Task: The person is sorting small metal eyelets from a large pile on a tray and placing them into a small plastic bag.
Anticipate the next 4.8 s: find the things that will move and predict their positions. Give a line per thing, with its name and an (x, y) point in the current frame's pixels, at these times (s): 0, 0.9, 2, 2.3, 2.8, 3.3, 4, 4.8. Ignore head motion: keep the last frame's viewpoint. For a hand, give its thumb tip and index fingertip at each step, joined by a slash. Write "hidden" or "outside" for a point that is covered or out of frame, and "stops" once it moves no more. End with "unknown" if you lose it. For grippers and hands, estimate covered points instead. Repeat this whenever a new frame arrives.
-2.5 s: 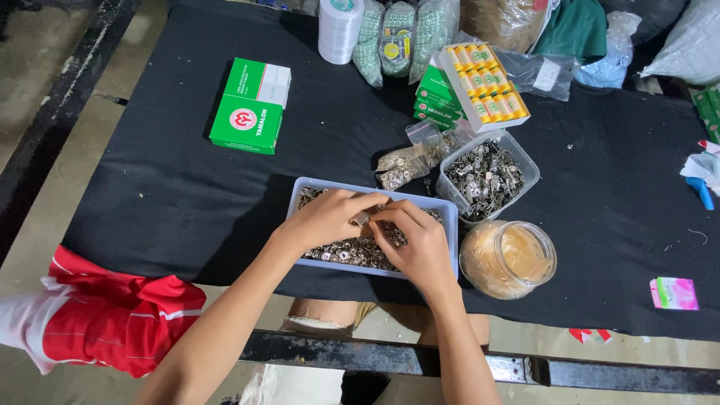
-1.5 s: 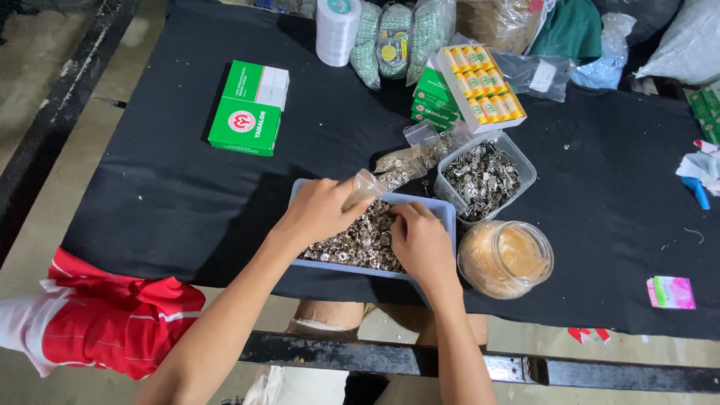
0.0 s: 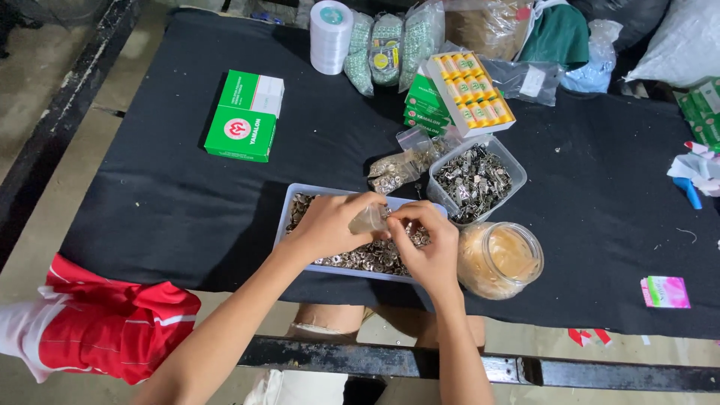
small clear plastic bag: (368, 219) (360, 209) (362, 221) (362, 223) (366, 221) (357, 206) (364, 233) (360, 225)
left hand: (380, 236)/(387, 203) (373, 214)/(362, 196) (380, 230)/(386, 214) (379, 233)/(386, 219) (384, 243)/(386, 206) (379, 214)/(369, 202) (372, 251)/(382, 230) (377, 232)/(383, 222)
right hand: (391, 215)/(390, 215) (374, 251)/(386, 218) (399, 218)/(385, 222) (387, 225)/(376, 232) (400, 215)/(394, 216) (397, 230)/(388, 224) (394, 252)/(388, 247) (392, 226)/(387, 216)

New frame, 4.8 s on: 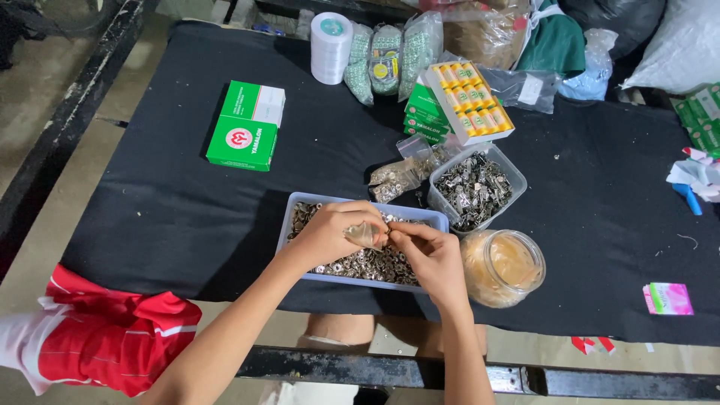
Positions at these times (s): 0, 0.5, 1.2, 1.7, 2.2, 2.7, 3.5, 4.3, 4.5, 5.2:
small clear plastic bag: (362, 234) (370, 236) (365, 229) (363, 219) (362, 218) (362, 217) (368, 226) (358, 216) (362, 219) (367, 235)
left hand: (380, 241)/(385, 231) (376, 245)/(380, 228) (378, 242)/(374, 222) (375, 230)/(375, 210) (375, 228)/(376, 203) (373, 229)/(376, 202) (372, 239)/(381, 213) (372, 227)/(366, 208) (377, 234)/(377, 203) (373, 241)/(380, 231)
right hand: (394, 234)/(390, 225) (393, 234)/(394, 226) (376, 262)/(382, 248) (385, 248)/(378, 242) (388, 256)/(385, 254) (386, 263)/(381, 257) (386, 234)/(380, 231) (381, 251)/(379, 220) (387, 248)/(381, 224) (393, 232)/(383, 223)

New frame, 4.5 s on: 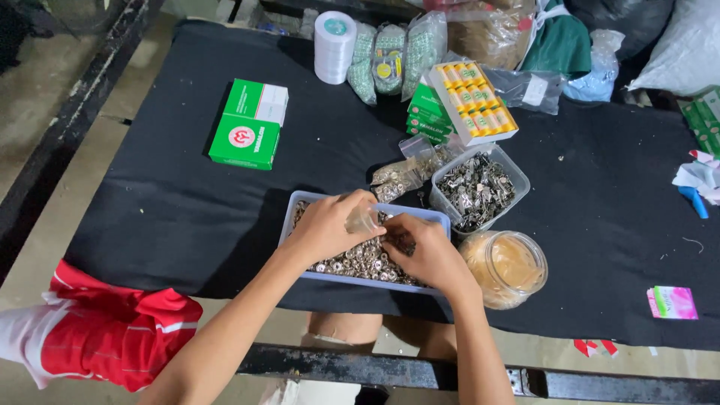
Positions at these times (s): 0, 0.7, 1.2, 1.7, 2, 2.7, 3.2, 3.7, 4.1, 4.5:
small clear plastic bag: (361, 219) (365, 235) (361, 231) (366, 243) (362, 230) (361, 226) (364, 232) stops
left hand: (376, 234)/(376, 204) (372, 241)/(379, 232) (377, 232)/(380, 227) (376, 246)/(385, 240) (362, 234)/(368, 230) (360, 232)/(369, 219) (366, 232)/(380, 228) (372, 233)/(382, 229) (372, 232)/(380, 224) (387, 253)/(385, 211)
right hand: (386, 248)/(380, 225) (392, 233)/(382, 223) (389, 229)/(376, 220) (407, 218)/(396, 211) (409, 221)/(393, 221) (397, 233)/(392, 229) (392, 228)/(387, 227) (390, 233)/(386, 223) (393, 233)/(386, 222) (394, 225)/(387, 220)

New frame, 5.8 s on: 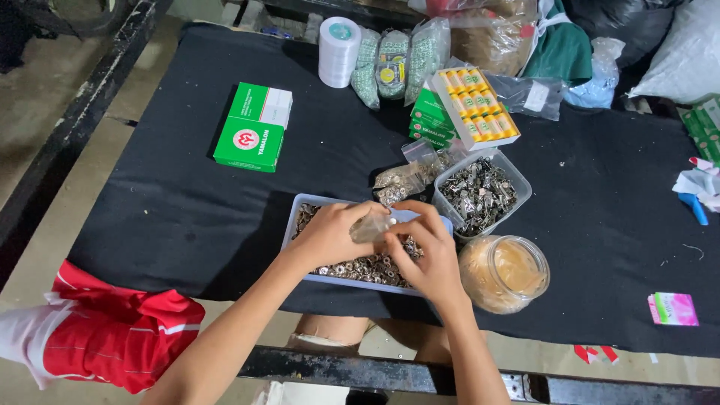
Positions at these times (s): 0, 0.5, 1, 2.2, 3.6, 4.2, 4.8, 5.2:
small clear plastic bag: (369, 226) (363, 212) (363, 215) (365, 219) (362, 213) (363, 221) (364, 220) (371, 225)
left hand: (387, 252)/(386, 214) (376, 222)/(362, 198) (370, 227)/(361, 219) (375, 230)/(383, 215) (371, 223)/(366, 203) (369, 228)/(368, 219) (376, 226)/(383, 214) (378, 237)/(382, 210)
right hand: (391, 231)/(388, 236) (401, 231)/(393, 220) (397, 235)/(391, 222) (394, 227)/(389, 224) (406, 226)/(395, 218) (389, 232)/(382, 221) (390, 230)/(385, 224) (396, 222)/(386, 217)

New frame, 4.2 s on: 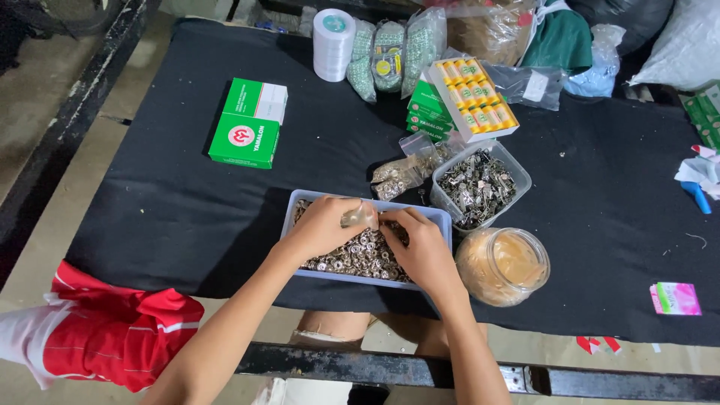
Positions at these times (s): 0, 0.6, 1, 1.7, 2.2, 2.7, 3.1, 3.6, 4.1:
left hand: (365, 223)/(364, 214) (372, 221)/(379, 209) (375, 232)/(378, 205) (363, 220)/(358, 206) (366, 217)/(373, 209) (368, 215)/(368, 207) (370, 218)/(373, 219) stops
right hand: (385, 227)/(378, 216) (386, 224)/(381, 219) (391, 216)/(381, 212) (393, 224)/(394, 218) (391, 226)/(392, 218) (391, 230)/(385, 221) (388, 241)/(377, 231) (366, 265)/(374, 225) (376, 237)/(375, 230)

